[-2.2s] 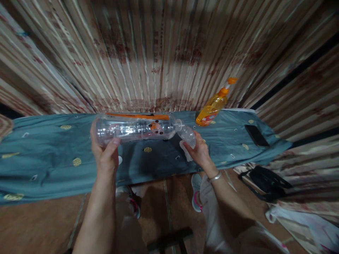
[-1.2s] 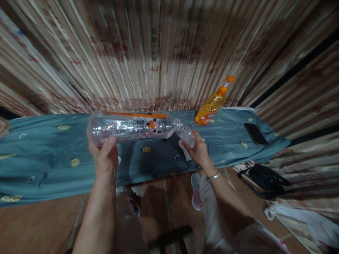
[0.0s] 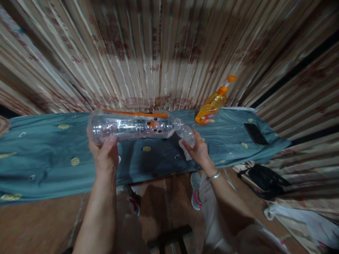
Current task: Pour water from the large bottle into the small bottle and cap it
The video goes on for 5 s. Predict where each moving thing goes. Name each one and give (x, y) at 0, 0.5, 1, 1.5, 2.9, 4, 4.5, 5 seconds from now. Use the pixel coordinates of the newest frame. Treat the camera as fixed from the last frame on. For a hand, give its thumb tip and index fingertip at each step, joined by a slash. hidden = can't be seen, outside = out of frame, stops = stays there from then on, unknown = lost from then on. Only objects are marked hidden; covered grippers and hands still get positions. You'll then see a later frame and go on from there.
left hand: (119, 136)/(100, 117) (118, 137)/(99, 116) (118, 136)/(98, 115) (117, 136)/(97, 116) (115, 134)/(89, 112) stops

